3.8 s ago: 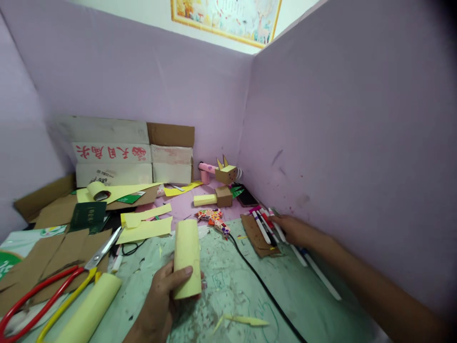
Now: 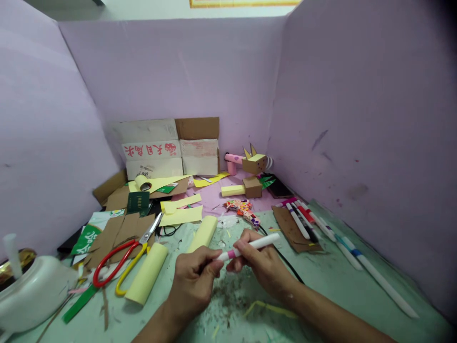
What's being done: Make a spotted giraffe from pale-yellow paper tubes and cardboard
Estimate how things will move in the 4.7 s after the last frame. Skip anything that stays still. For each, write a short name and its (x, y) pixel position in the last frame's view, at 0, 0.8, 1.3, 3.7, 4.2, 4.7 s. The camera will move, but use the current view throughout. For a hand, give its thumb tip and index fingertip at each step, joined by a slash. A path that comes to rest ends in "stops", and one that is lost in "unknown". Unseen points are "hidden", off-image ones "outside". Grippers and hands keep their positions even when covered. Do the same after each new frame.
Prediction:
pale-yellow paper tube: (203, 235) (203, 235) (203, 235) (233, 232) (233, 233) (233, 228)
white marker with pink band: (251, 247) (324, 217) (323, 227) stops
white marker cap: (223, 257) (315, 200) hidden hidden hidden hidden
left hand: (221, 259)/(227, 262) (212, 252)/(213, 248) (195, 236)/(192, 232) unknown
right hand: (237, 240)/(241, 252) (337, 224)/(310, 217) (338, 219)/(323, 214) (229, 230)/(224, 229) (230, 232)/(224, 229) (234, 225)/(224, 228)

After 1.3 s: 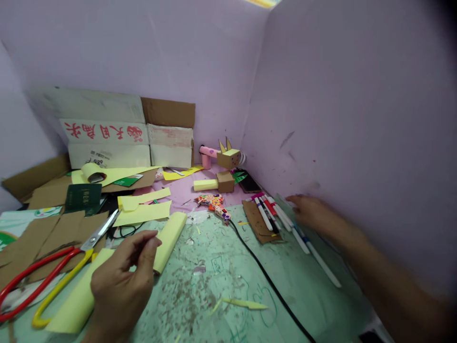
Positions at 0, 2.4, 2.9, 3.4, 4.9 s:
pale-yellow paper tube: (169, 241) (200, 230) (200, 231) (200, 227) (179, 230)
right hand: (293, 213)/(282, 208) (194, 230)/(190, 228) (195, 233)/(190, 229) (200, 224)/(189, 227) (202, 223)/(203, 207)

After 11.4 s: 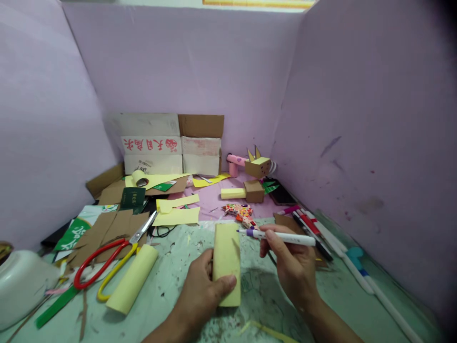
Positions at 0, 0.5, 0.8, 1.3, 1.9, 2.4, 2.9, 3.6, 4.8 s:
white marker with purple band: (278, 237) (273, 240) (270, 243) (270, 240) (270, 241) (271, 241) (271, 241) (274, 238) (275, 238)
right hand: (267, 231)/(260, 231) (259, 237)/(254, 233) (257, 239)/(251, 238) (258, 238)/(251, 235) (255, 238)/(249, 234) (256, 237)/(250, 236) (258, 237)/(253, 238) (260, 234)/(255, 234) (261, 233)/(256, 233)

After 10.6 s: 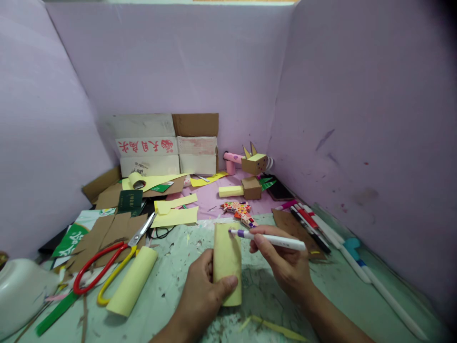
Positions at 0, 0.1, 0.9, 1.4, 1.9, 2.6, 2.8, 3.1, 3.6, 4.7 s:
left hand: (241, 277)/(232, 259) (241, 277)/(231, 259) (239, 277)/(231, 258) (240, 276)/(231, 258) (240, 276)/(231, 259) (241, 276)/(232, 258) (241, 276)/(231, 258) (241, 276)/(231, 257) (236, 271)/(230, 251) (235, 267)/(229, 250)

